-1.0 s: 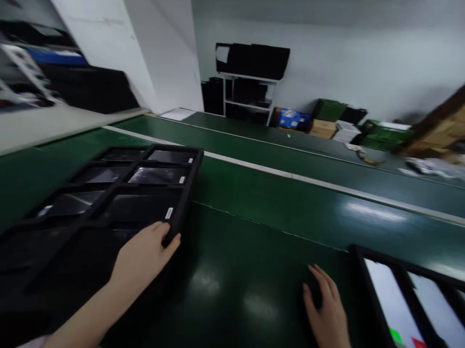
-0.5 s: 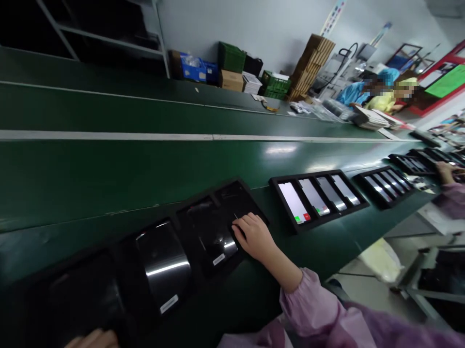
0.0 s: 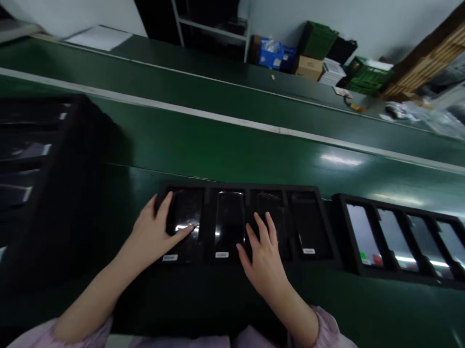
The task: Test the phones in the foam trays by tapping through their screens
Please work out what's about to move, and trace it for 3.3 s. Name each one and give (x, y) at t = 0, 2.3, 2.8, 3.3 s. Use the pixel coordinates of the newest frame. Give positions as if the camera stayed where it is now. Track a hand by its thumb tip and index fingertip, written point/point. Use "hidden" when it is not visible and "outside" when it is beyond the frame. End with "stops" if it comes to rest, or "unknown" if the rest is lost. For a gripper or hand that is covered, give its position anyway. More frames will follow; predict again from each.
black foam tray with four phones: (247, 226) (197, 194) stops
left hand: (185, 220)/(165, 191) (188, 200)/(166, 168) (185, 202)/(167, 169) (162, 201)/(154, 171)

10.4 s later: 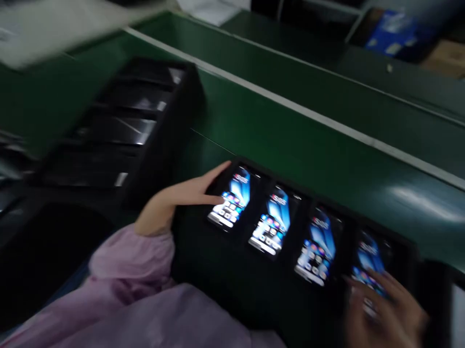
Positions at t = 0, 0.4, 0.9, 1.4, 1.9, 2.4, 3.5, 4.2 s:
left hand: (229, 204)/(229, 165) (224, 224)/(225, 174) (219, 223)/(225, 177) (231, 215)/(227, 169) (234, 201)/(223, 159) (244, 196)/(222, 163) unknown
right hand: (335, 278)/(327, 277) (279, 264)/(268, 257) (292, 256)/(280, 244) (290, 252)/(279, 239) (268, 245)/(270, 226) (268, 245)/(270, 229) (266, 245)/(273, 228) (266, 245)/(274, 226)

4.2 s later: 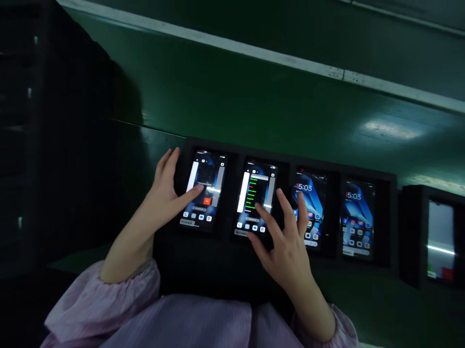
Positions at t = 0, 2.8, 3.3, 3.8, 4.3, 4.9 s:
right hand: (251, 227)/(255, 205) (383, 254)/(357, 245) (375, 257)/(351, 253) (378, 253)/(353, 246) (364, 250)/(354, 234) (379, 248)/(368, 232)

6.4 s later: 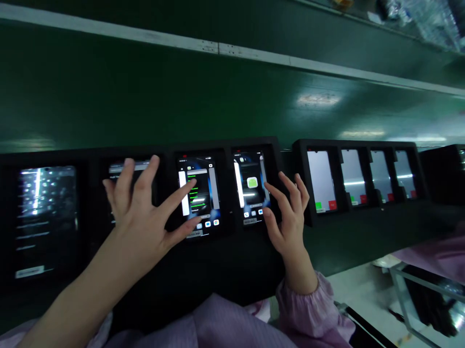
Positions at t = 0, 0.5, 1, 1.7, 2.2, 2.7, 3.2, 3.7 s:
left hand: (189, 210)/(194, 183) (175, 210)/(179, 187) (176, 210)/(178, 185) (179, 210)/(183, 179) (184, 207)/(187, 176) unknown
right hand: (264, 206)/(263, 184) (272, 204)/(263, 187) (257, 192)/(255, 174) (255, 187)/(253, 170) (252, 188)/(252, 167) (213, 202)/(209, 184) (135, 202)/(135, 177) (158, 220)/(142, 206)

